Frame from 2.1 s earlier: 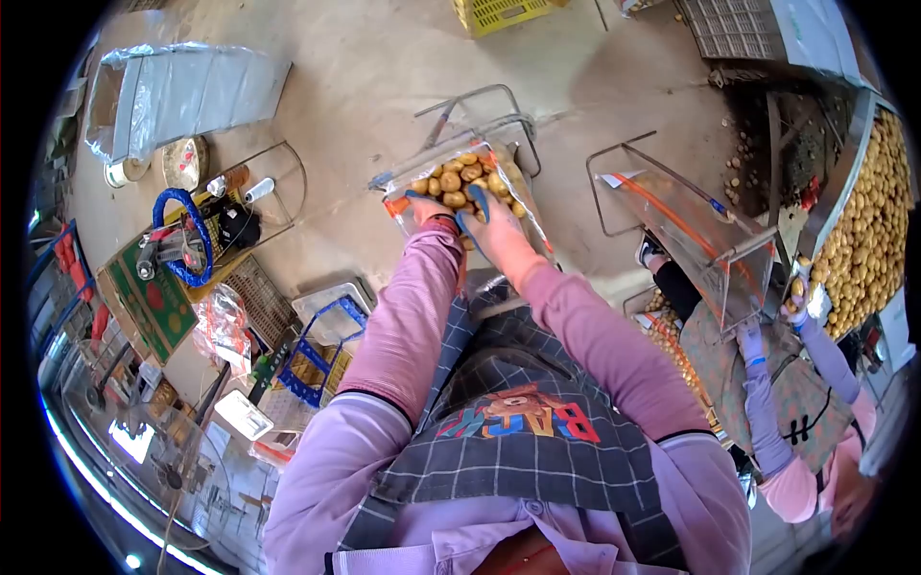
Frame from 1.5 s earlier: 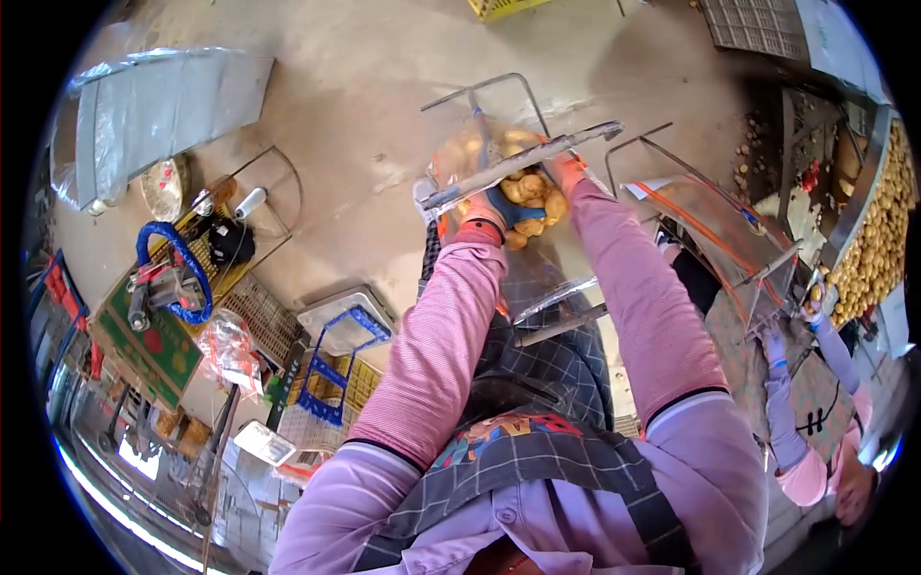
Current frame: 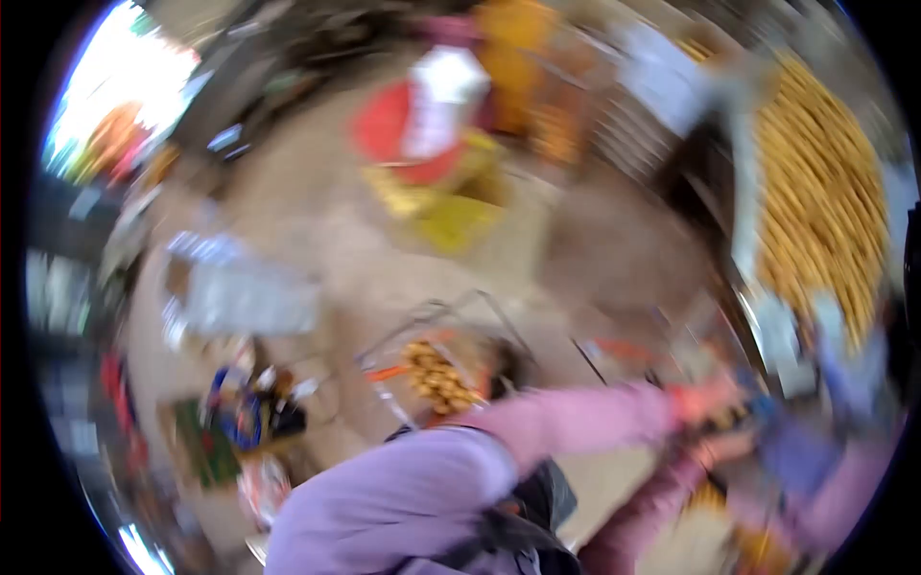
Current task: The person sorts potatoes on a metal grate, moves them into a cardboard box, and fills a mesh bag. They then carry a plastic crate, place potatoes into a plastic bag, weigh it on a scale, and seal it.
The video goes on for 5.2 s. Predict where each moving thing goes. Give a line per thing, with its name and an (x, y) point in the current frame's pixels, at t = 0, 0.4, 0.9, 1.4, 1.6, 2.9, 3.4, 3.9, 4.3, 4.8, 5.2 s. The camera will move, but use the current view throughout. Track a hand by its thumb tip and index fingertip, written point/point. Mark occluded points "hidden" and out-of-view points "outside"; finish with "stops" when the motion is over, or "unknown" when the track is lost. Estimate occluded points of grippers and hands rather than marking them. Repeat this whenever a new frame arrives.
clear orange-striped bag full of potatoes: (439, 374) (439, 374) (421, 372) (416, 370) (424, 370) (422, 384) (428, 393) (358, 490) (337, 549) (340, 562) (354, 554)
metal bag-holder stand: (446, 352) (446, 352) (446, 352) (445, 365) (444, 358) (428, 310) (422, 299) stops
left hand: (736, 399)/(739, 384) (534, 359)/(558, 364) (423, 397)/(431, 398) (406, 402)/(413, 403) (405, 388)/(411, 389) (388, 406)/(393, 408) (384, 421)/(389, 419) (337, 531)/(336, 533) outside outside (326, 573)/outside
right hand: (740, 401)/(748, 399) (664, 368)/(666, 356) (463, 396)/(463, 383) (519, 375)/(507, 366) (510, 361)/(491, 378) (395, 230)/(403, 226) (450, 382)/(465, 367) (340, 477)/(349, 484) (292, 542)/(295, 547) (287, 554)/(289, 556) (281, 484)/(289, 479)

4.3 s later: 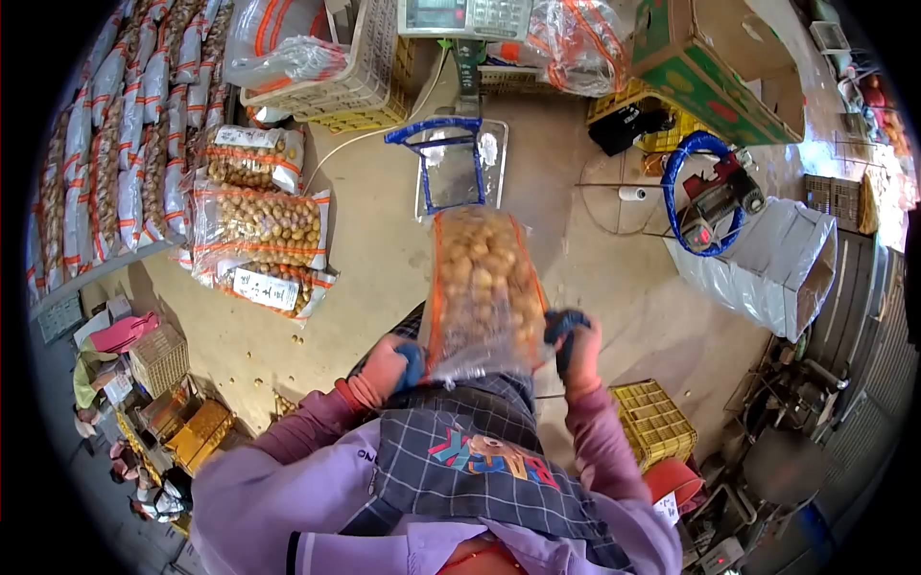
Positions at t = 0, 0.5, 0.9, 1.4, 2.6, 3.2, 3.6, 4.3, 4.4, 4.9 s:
clear orange-striped bag full of potatoes: (484, 292) (422, 163) (420, 180) (425, 164) (435, 168) stops
metal bag-holder stand: (605, 415) (605, 415) (605, 415) (605, 415) (605, 415) (605, 415) (605, 415) (605, 415) (605, 415) (524, 439)
clear orange-striped plastic bag: hidden hidden outside (548, 6) (496, 412) (520, 424) (544, 431) (585, 432) (589, 421) (522, 442)
left hand: (407, 356)/(419, 362) (312, 164)/(312, 151) (421, 169)/(407, 148) (458, 123)/(452, 123) (466, 440)/(472, 425) (534, 410)/(557, 391) (576, 427)/(587, 422) (638, 446)/(637, 443) (636, 437)/(634, 433) (530, 461)/(524, 460)
right hand: (564, 326)/(553, 321) (497, 108)/(490, 102) (581, 121)/(576, 131) (581, 21)/(581, 20) (510, 495)/(542, 502) (572, 463)/(577, 455) (569, 478)/(580, 469) (615, 475)/(612, 471) (615, 469)/(613, 466) (527, 497)/(531, 492)

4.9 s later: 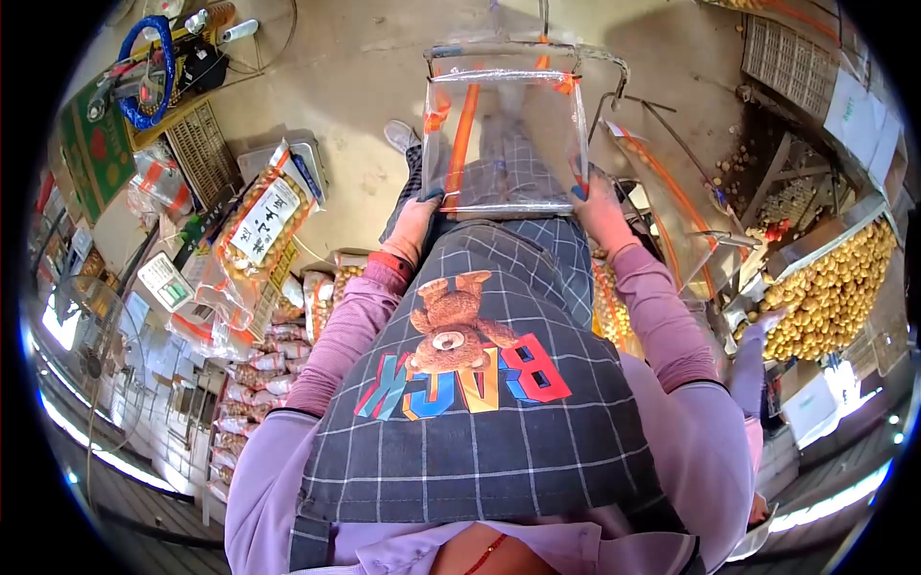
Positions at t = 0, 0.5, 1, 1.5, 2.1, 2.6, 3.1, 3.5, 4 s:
metal bag-holder stand: (511, 129) (521, 79) (486, 76) stops
clear orange-striped plastic bag: (504, 141) (519, 82) (514, 48) stops
handful of potatoes: hidden hidden hidden (233, 276) (239, 284) (218, 274) (444, 115) hidden hidden
left hand: (440, 193)/(450, 194) (381, 172)/(380, 159) (209, 311)/(212, 295) (232, 296)/(234, 271) (238, 289)/(233, 274) (218, 282)/(220, 262) (443, 131)/(473, 115) (253, 309)/(254, 289) (237, 272)/(234, 261)
right hand: (571, 190)/(581, 167) (564, 108)/(583, 78) (206, 306)/(202, 296) (221, 266)/(218, 251) (237, 292)/(229, 276) (217, 295)/(202, 269) (518, 99)/(532, 75) (259, 235)/(261, 221) (220, 289)/(212, 274)

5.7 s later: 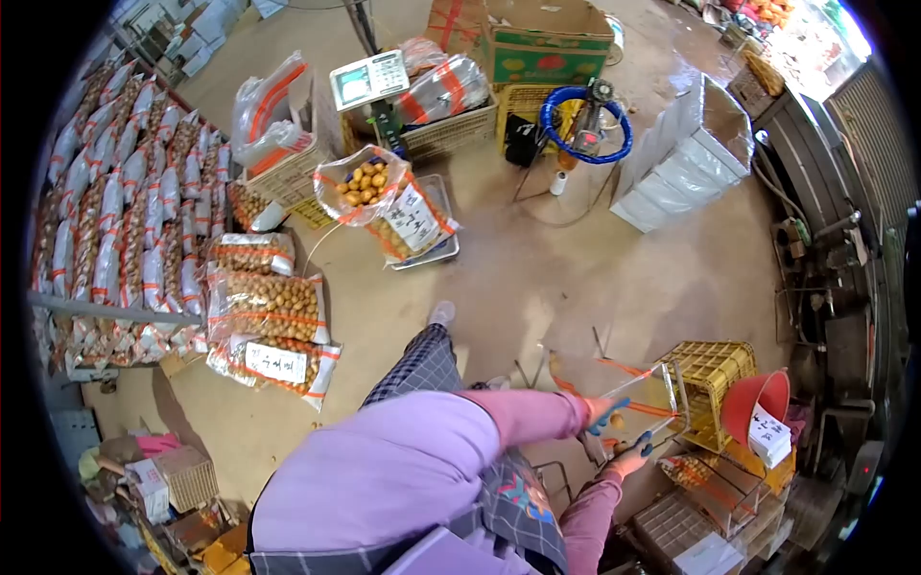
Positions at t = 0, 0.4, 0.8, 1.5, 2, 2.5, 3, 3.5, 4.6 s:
metal bag-holder stand: (622, 395) (622, 395) (622, 395) (580, 431) (448, 508) (432, 532) (432, 532) hidden hidden
clear orange-striped plastic bag: (612, 395) (612, 395) (612, 395) (576, 430) (445, 503) (424, 530) hidden hidden hidden
handful of potatoes: hidden hidden hidden (555, 418) (425, 462) hidden hidden hidden hidden
white paper label: hidden hidden hidden hidden hidden hidden hidden (527, 10) (338, 175)
left hand: (623, 396)/(619, 412) (332, 288)/(344, 291) (301, 349)/(305, 357) (330, 286)/(336, 290) (341, 361)/(342, 360) (321, 326)/(326, 325) (391, 195)/(371, 170) (390, 127)/(393, 133) (316, 174)/(318, 179)
right hand: (639, 433)/(639, 437) (548, 371)/(552, 364) (490, 241)/(496, 235) (522, 452)/(526, 453) (384, 512)/(393, 514) (387, 497)/(386, 502) (511, 377)/(508, 379) (518, 11)/(527, 16) (339, 153)/(342, 159)

